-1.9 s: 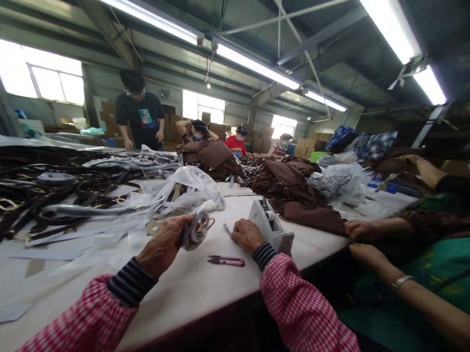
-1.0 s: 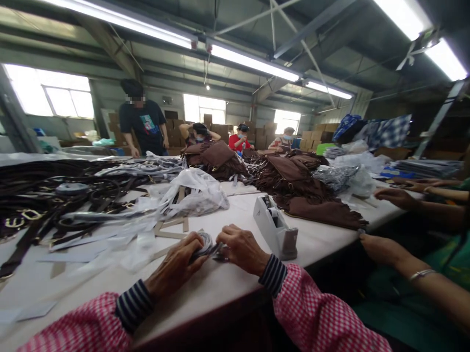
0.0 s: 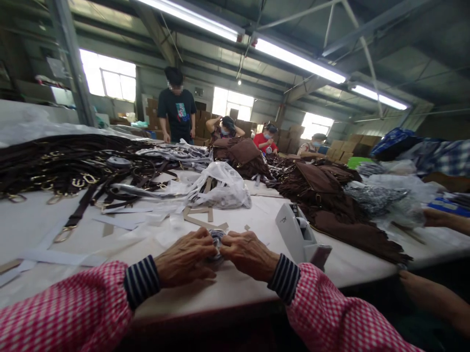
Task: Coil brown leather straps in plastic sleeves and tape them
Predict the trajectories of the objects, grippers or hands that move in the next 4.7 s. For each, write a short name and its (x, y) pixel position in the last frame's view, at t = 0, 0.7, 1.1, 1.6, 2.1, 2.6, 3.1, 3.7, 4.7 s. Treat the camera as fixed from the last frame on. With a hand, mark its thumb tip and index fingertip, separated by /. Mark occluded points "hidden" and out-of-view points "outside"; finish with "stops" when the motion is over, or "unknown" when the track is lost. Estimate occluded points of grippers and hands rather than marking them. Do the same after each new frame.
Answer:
coiled brown strap in plastic sleeve: (217, 243) (215, 245) (221, 223) (232, 228) (232, 233) (221, 236) (219, 243) (215, 243) (213, 241)
short cardboard strip: hidden (254, 233) (254, 233) (265, 219) (236, 234) (226, 237) hidden hidden hidden
left hand: (212, 269)/(222, 262) (208, 261)/(215, 266) (222, 223)/(216, 237) (236, 219)/(236, 226) (238, 225)/(233, 233) (233, 225)/(226, 237) (226, 253)/(219, 262) (220, 255)/(220, 264) (219, 254)/(215, 260)
right hand: (227, 253)/(224, 257) (256, 233)/(256, 231) (262, 238)/(261, 242) (267, 225)/(264, 235) (239, 238)/(238, 247) (233, 255)/(227, 251) (225, 260)/(222, 268) (223, 262)/(223, 275) (220, 262)/(220, 259)

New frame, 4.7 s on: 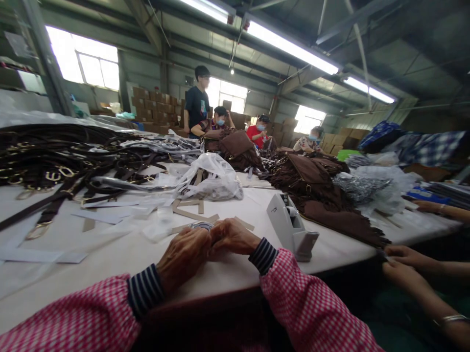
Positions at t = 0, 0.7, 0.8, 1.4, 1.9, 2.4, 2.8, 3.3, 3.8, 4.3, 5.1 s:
coiled brown strap in plastic sleeve: (202, 231) (204, 231) (207, 224) (210, 220) (208, 220) (201, 219) (206, 223) (224, 220) (219, 218) (214, 217) (220, 218)
piece of clear tape: hidden hidden hidden hidden hidden hidden hidden hidden hidden (314, 231) (284, 246)
left hand: (209, 244)/(205, 250) (205, 246)/(206, 245) (206, 242)/(207, 240) (211, 231)/(213, 233) (209, 224)/(212, 224) (210, 216)/(208, 220) (217, 226)/(214, 225) (221, 229)/(228, 227) (212, 238)/(224, 232) (208, 237)/(220, 231) (224, 242)/(234, 239)
right hand: (210, 252)/(210, 249) (207, 243)/(208, 241) (208, 238)/(209, 238) (215, 228)/(211, 233) (210, 227)/(208, 226) (210, 222)/(207, 221) (214, 227)/(210, 223) (264, 212)/(262, 201) (312, 228)/(313, 233) (318, 229)/(321, 233) (284, 247)/(290, 258)

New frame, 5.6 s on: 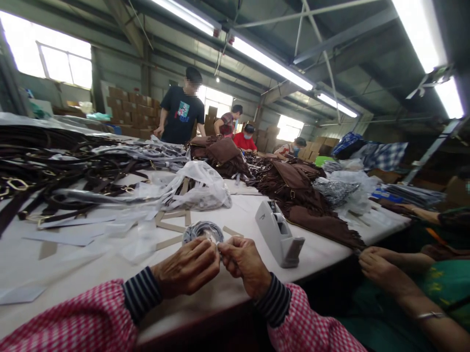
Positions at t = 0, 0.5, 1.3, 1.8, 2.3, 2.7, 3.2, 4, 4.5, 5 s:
coiled brown strap in plastic sleeve: (203, 235) (214, 236) (206, 262) (194, 187) hidden hidden hidden hidden hidden hidden
long brown strap in plastic sleeve: (92, 197) (92, 197) (92, 197) (92, 197) (92, 197) (92, 197) (92, 197) (92, 197) (107, 195) (127, 151)
pink thread snips: (235, 258) (235, 258) (235, 258) (235, 258) (231, 260) (232, 259) (230, 246) (235, 242) stops
left hand: (214, 264)/(221, 261) (216, 244)/(218, 247) (207, 269)/(209, 262) (179, 180)/(180, 175) (168, 231)/(170, 229) (178, 241)/(179, 245) (174, 240)/(181, 241) (137, 224)/(138, 221) (134, 198)/(130, 193) (139, 154)/(139, 147)
right hand: (217, 243)/(226, 252) (219, 231)/(223, 251) (205, 271)/(207, 267) (215, 237)/(217, 219) (236, 278)/(229, 271) (237, 260)/(234, 260) (234, 244)/(233, 246) (237, 243)/(235, 243) (237, 244)/(234, 244) (233, 239)/(229, 238)

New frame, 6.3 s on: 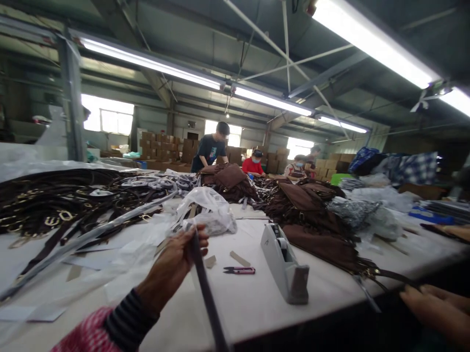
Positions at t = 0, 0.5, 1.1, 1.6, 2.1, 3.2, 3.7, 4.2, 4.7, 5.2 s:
long brown strap in plastic sleeve: (200, 264) (259, 282) (269, 301) (270, 295) (265, 314) (285, 349) (245, 288) (236, 321) (245, 258) (233, 285)
left hand: (199, 226)/(203, 226) (268, 286)/(267, 281) (262, 268)/(260, 275) (259, 269)/(259, 263) (249, 304)/(233, 315) unknown

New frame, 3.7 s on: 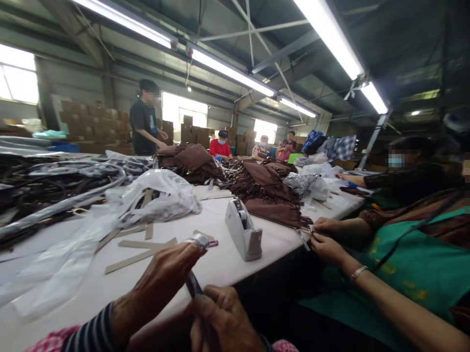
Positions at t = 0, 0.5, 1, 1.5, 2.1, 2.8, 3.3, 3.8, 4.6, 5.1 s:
long brown strap in plastic sleeve: (195, 259) (185, 290) (199, 227) (187, 258) (194, 222) (168, 211) (188, 282) (209, 200) (189, 234) (184, 279)
left hand: (204, 255)/(204, 262) (179, 308)/(172, 322) (203, 213)/(207, 230) (187, 262)/(197, 262) (196, 219)/(197, 235) (180, 205)/(181, 206) (187, 302)/(178, 309) (212, 193)/(219, 195) (186, 259)/(185, 246) (166, 288)/(157, 297)
right hand: (194, 292)/(188, 318) (204, 277)/(206, 277) (203, 243)/(198, 256) (210, 294)/(212, 269) (215, 237)/(203, 253) (187, 289)/(182, 304) (217, 258)/(216, 260) (208, 261)/(203, 257) (204, 241)/(201, 255) (206, 280)/(205, 282)

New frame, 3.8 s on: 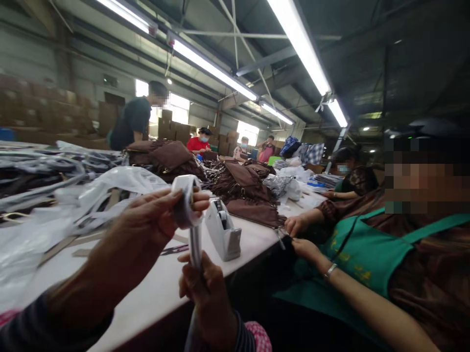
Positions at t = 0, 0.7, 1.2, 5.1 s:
long brown strap in plastic sleeve: (187, 200) (164, 238) (156, 287) (148, 272)
left hand: (190, 194)/(198, 195) (159, 264)/(159, 250) (133, 299)/(122, 311) (135, 283)/(152, 286)
right hand: (184, 264)/(179, 261) (180, 244)/(176, 259) (181, 284)/(180, 287) (157, 287)/(151, 278)

